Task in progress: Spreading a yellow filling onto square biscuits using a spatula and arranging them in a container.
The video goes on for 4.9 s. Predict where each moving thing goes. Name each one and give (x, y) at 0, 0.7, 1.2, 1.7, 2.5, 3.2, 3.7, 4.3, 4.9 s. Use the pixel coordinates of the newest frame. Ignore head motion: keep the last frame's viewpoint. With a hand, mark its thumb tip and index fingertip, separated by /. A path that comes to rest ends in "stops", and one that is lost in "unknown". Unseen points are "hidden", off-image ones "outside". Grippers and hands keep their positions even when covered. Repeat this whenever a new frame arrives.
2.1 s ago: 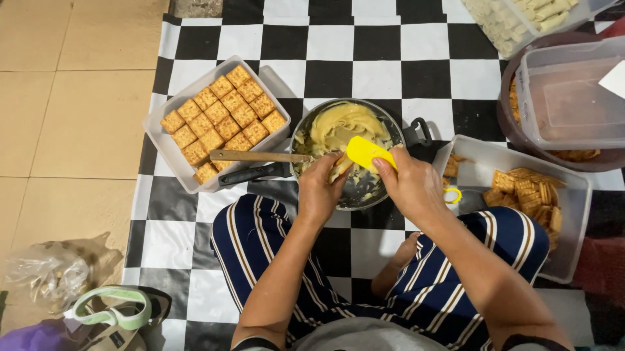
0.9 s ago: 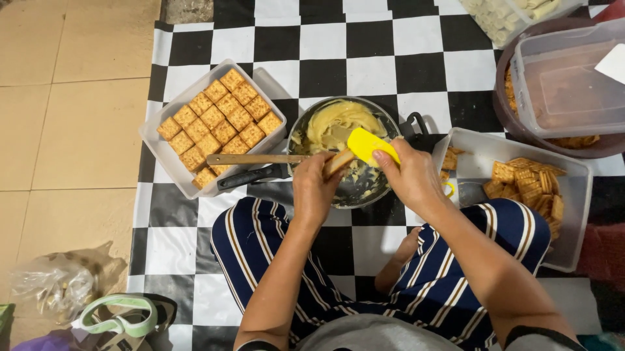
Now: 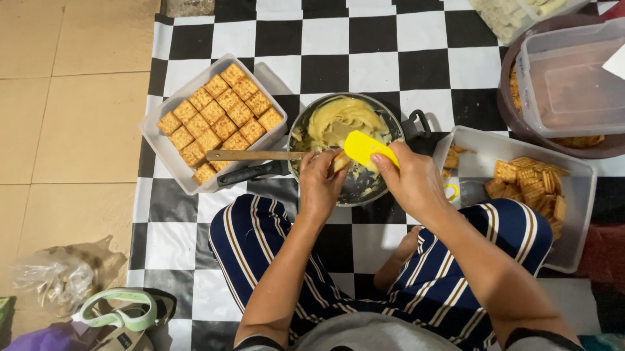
yellow silicone spatula: (382, 153) (387, 150) (390, 147) (381, 152) (384, 152) (380, 156) (396, 145) (386, 155) (384, 155)
left hand: (350, 165)/(341, 153) (349, 164)/(340, 153) (348, 165)/(335, 154) (355, 165)/(344, 152) (353, 164)/(342, 152) (351, 165)/(341, 152) (350, 160)/(337, 149) (360, 169)/(348, 153) (364, 173)/(349, 152)
right hand: (375, 157)/(388, 160) (380, 151)/(392, 156) (382, 147)/(391, 153) (376, 154)/(387, 158) (377, 155)/(388, 160) (372, 161)/(386, 163) (390, 146)/(402, 149) (377, 157)/(389, 162) (377, 154)/(387, 162)

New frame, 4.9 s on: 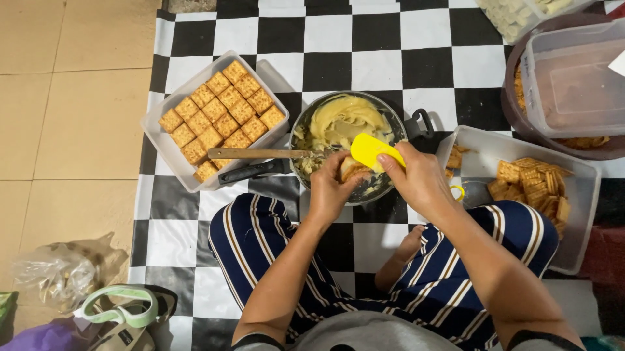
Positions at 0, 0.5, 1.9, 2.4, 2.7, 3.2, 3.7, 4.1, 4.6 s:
yellow silicone spatula: (389, 156) (388, 158) (394, 154) (395, 152) (392, 154) (394, 153) (394, 154) (405, 142) (389, 162)
filled square biscuit sandwich: (353, 170) (346, 168) (347, 164) (347, 163) (349, 168) (347, 163) (346, 163) (343, 161) (343, 166)
left hand: (368, 173)/(353, 153) (360, 170)/(351, 156) (357, 170)/(349, 155) (354, 165)/(343, 155) (364, 176)/(346, 151) (359, 167)/(351, 150) (358, 164)/(350, 150) (353, 163)/(337, 148) (356, 166)/(347, 154)
right hand: (381, 155)/(392, 163) (382, 160)/(393, 165) (386, 154)/(397, 160) (387, 151)/(396, 155) (384, 156)/(394, 159) (386, 154)/(395, 160) (386, 155)/(393, 161) (399, 144)/(410, 148) (381, 161)/(392, 166)

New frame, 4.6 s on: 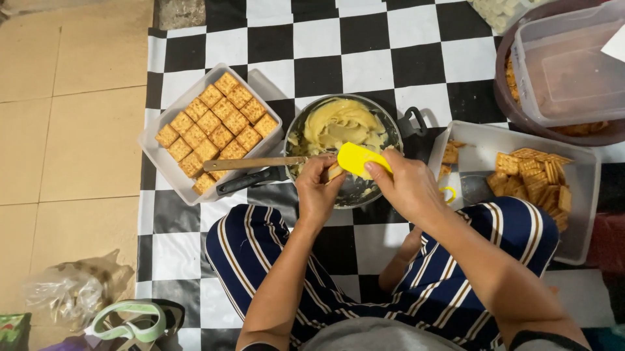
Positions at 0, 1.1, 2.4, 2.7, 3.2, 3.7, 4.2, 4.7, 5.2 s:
yellow silicone spatula: (378, 165) (387, 152) (398, 150) (385, 143) (377, 152) (370, 148) (375, 157) (378, 163) (366, 167)
filled square biscuit sandwich: (334, 172) (337, 169) (316, 165) (317, 167) (312, 168) (323, 162) (339, 170) (344, 174) (325, 167)
left hand: (347, 171)/(337, 159) (346, 175)/(333, 157) (306, 158)/(315, 153) (308, 157)/(317, 153) (309, 163)/(308, 153) (324, 166)/(311, 154) (348, 176)/(334, 160) (350, 184)/(337, 159) (328, 168)/(322, 154)
right hand: (370, 165)/(382, 168) (379, 153)/(391, 156) (394, 151)/(406, 148) (378, 144)/(387, 156) (372, 154)/(380, 162) (367, 149)/(373, 165) (351, 180)/(360, 153) (352, 182)/(362, 154) (362, 174)/(375, 177)

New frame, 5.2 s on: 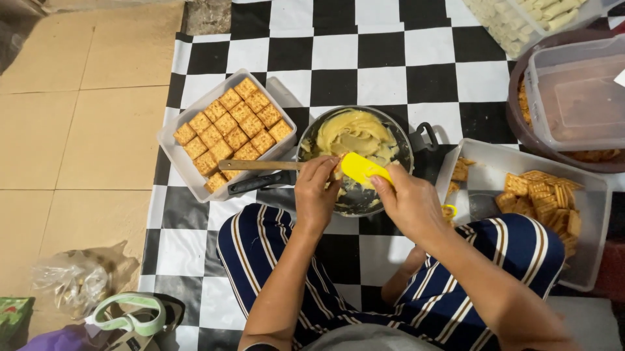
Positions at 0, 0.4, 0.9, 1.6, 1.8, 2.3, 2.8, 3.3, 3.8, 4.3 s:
yellow silicone spatula: (378, 174) (386, 168) (407, 155) (421, 181) (410, 154) (393, 165) (404, 159) (387, 172) (396, 162) (408, 159)
filled square biscuit sandwich: (337, 172) (343, 171) (325, 168) (345, 175) (346, 173) (348, 175) (338, 178) (341, 178) (349, 175) (302, 162)
left hand: (340, 173)/(336, 158) (346, 175)/(341, 162) (335, 168)/(322, 163) (357, 183)/(343, 169) (351, 178)/(342, 163) (359, 177)/(350, 164) (350, 179)/(331, 157) (353, 180)/(343, 169) (355, 180)/(345, 169) (284, 155)/(302, 151)
right hand: (373, 180)/(386, 184) (381, 173)/(392, 177) (403, 157)/(411, 162) (421, 180)/(433, 182) (401, 158)/(416, 164) (379, 171)/(393, 174) (395, 160)/(409, 164) (378, 173)/(393, 177) (389, 164)/(401, 167) (401, 158)/(417, 157)

